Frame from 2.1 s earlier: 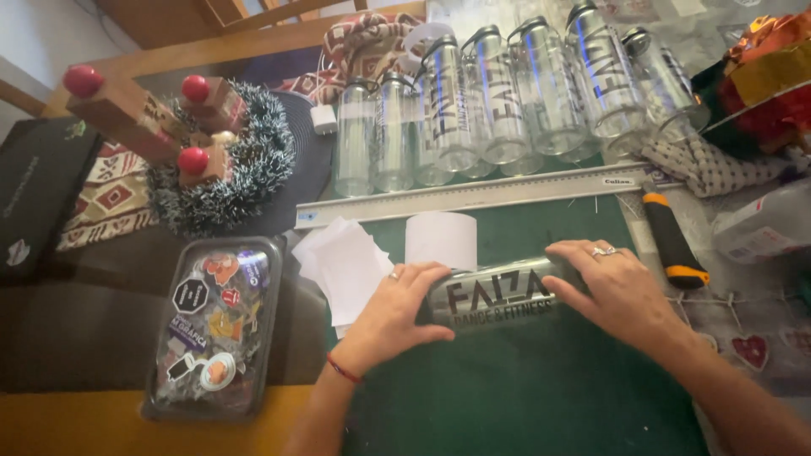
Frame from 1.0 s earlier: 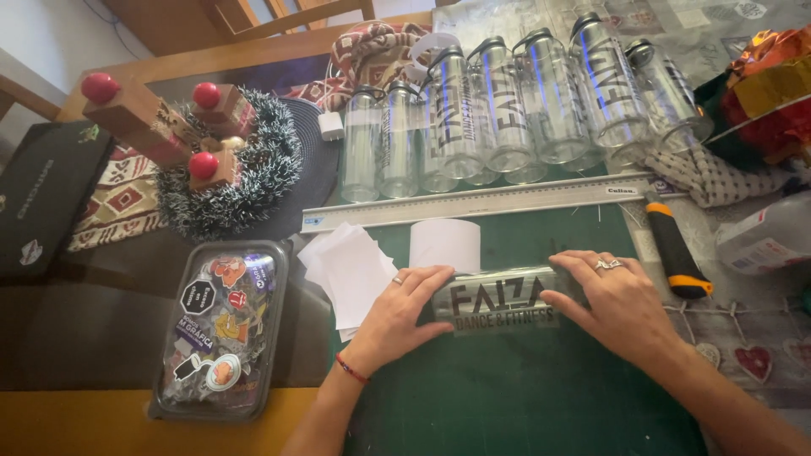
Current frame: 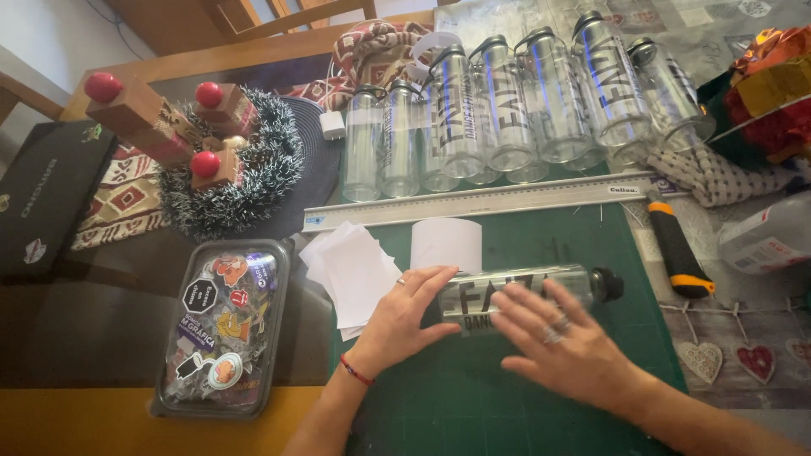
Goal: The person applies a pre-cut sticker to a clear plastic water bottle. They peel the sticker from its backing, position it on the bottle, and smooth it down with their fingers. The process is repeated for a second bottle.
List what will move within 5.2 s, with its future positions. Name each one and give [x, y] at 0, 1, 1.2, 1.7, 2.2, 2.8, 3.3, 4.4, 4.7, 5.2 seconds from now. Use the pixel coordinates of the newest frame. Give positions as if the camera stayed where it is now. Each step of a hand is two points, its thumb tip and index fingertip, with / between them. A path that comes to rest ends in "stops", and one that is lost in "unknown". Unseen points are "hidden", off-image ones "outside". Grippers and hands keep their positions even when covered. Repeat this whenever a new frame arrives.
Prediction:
right hand: [502, 360]/[492, 313] [540, 313]/[543, 279] [524, 321]/[526, 290] [454, 351]/[452, 315] [483, 344]/[480, 307] [549, 333]/[550, 295] [482, 338]/[482, 306] [467, 354]/[458, 318] [473, 358]/[462, 321] [475, 372]/[463, 334]

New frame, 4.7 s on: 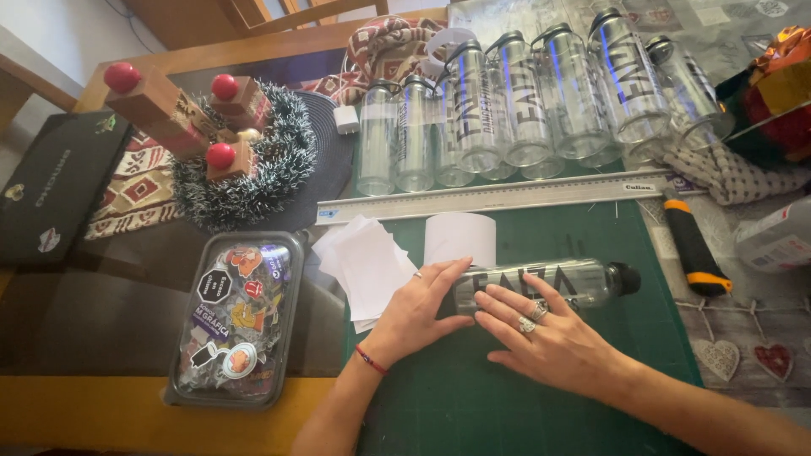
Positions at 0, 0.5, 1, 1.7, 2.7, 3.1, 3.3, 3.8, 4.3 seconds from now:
left hand: [469, 320]/[468, 261] [469, 320]/[467, 261] [466, 321]/[467, 263] [468, 323]/[469, 262] [465, 322]/[476, 276] stops
right hand: [490, 352]/[481, 314] [493, 365]/[481, 327] [506, 363]/[511, 301] [490, 334]/[498, 294] [551, 318]/[575, 258] [478, 341]/[482, 272] [516, 329]/[533, 262] [487, 340]/[506, 266] [558, 324]/[580, 259]

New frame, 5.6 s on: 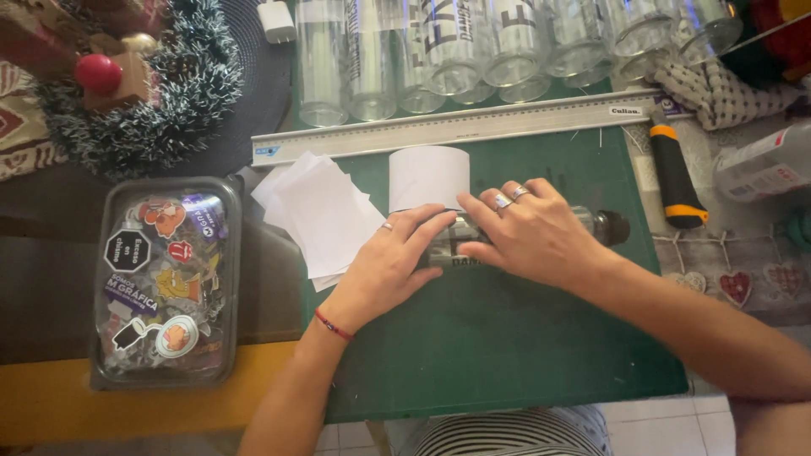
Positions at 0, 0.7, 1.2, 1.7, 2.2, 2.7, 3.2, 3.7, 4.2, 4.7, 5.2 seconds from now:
clear water bottle with FAIZA logo: [522, 234] [521, 235] [524, 234] [525, 235] [524, 235] [522, 231] [524, 233] [529, 233] [529, 231] [542, 242] [538, 232]
left hand: [437, 272]/[451, 216] [436, 271]/[450, 214] [438, 268]/[451, 214] [437, 268]/[452, 215] [438, 270]/[452, 212] [440, 270]/[445, 206] [440, 270]/[452, 208] [440, 261]/[449, 215] [434, 254]/[442, 210] [457, 269]/[462, 224] [463, 276]/[459, 214]
right hand: [460, 252]/[462, 196] [543, 265]/[533, 196] [540, 254]/[526, 187] [552, 246]/[527, 198] [520, 247]/[524, 197] [444, 262]/[458, 201] [485, 272]/[490, 200] [557, 264]/[556, 191] [568, 264]/[561, 185] [492, 281]/[501, 196] [455, 283]/[457, 197]

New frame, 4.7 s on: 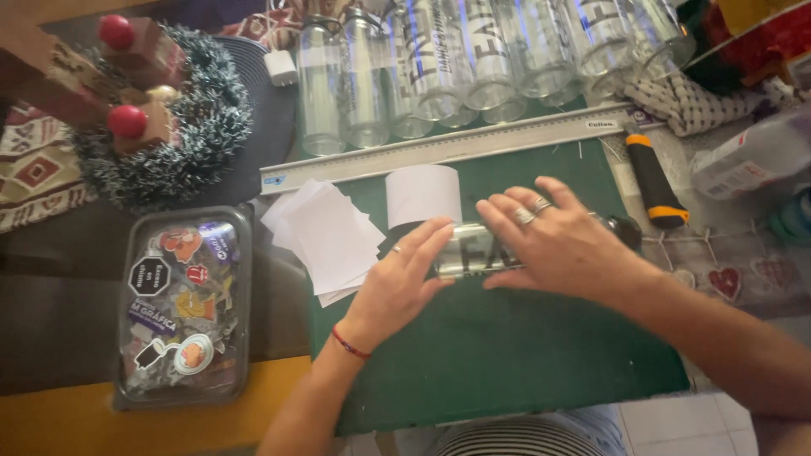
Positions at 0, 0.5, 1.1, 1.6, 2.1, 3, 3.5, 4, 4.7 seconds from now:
clear water bottle with FAIZA logo: [526, 246] [518, 234] [523, 227] [504, 194] [439, 157] [195, 93] [203, 107] [297, 73] [319, 91]
plain clear water bottle with black cap: [321, 89] [321, 89] [321, 89] [321, 89] [321, 89] [321, 89] [320, 46] [418, 48] [791, 53]
left hand: [451, 276]/[450, 232] [451, 278]/[444, 222] [460, 287]/[443, 236] [447, 274]/[395, 218] [397, 251]/[342, 196] [230, 212]/[173, 204] [234, 204]/[182, 198] [317, 134]/[269, 128] [341, 138]/[291, 127]
right hand: [484, 286]/[484, 206] [448, 288]/[443, 208] [501, 259]/[504, 186] [415, 242]/[419, 200] [372, 223]/[372, 154] [331, 154]/[299, 150] [348, 119]/[313, 75] unknown

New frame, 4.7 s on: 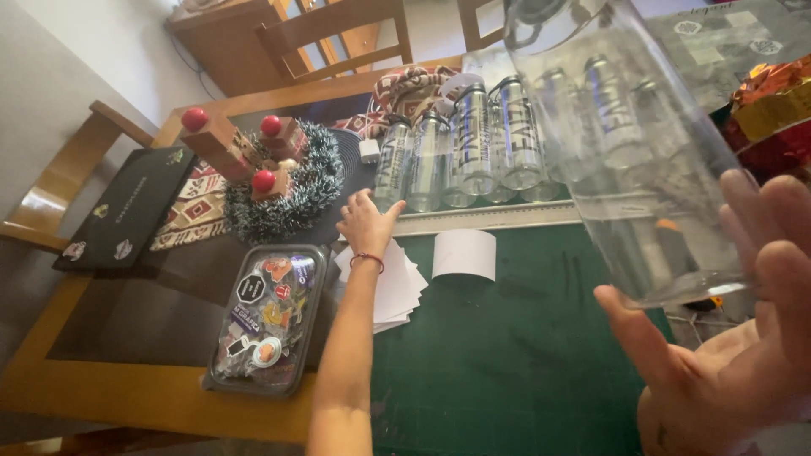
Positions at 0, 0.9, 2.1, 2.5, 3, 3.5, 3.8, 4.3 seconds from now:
plain clear water bottle with black cap: [627, 152] [534, 305] [518, 311] stops
FAIZA sticker on white backing: [464, 253] [464, 253] [464, 251] [463, 246] [464, 254] [446, 263] [457, 254] [471, 242]
left hand: [402, 201]/[366, 191] [462, 316]/[490, 283] [449, 285]/[451, 251] [450, 284]/[451, 252] [446, 277]/[447, 249] [438, 269]/[443, 262] [437, 267]/[438, 265] [437, 279]/[448, 239]
right hand: [607, 290]/[779, 250] [532, 342]/[511, 288] [469, 286]/[467, 250] [483, 261]/[480, 250] [487, 262]/[489, 260] [457, 249]/[465, 247] [438, 261]/[430, 261] [425, 265]/[436, 246]

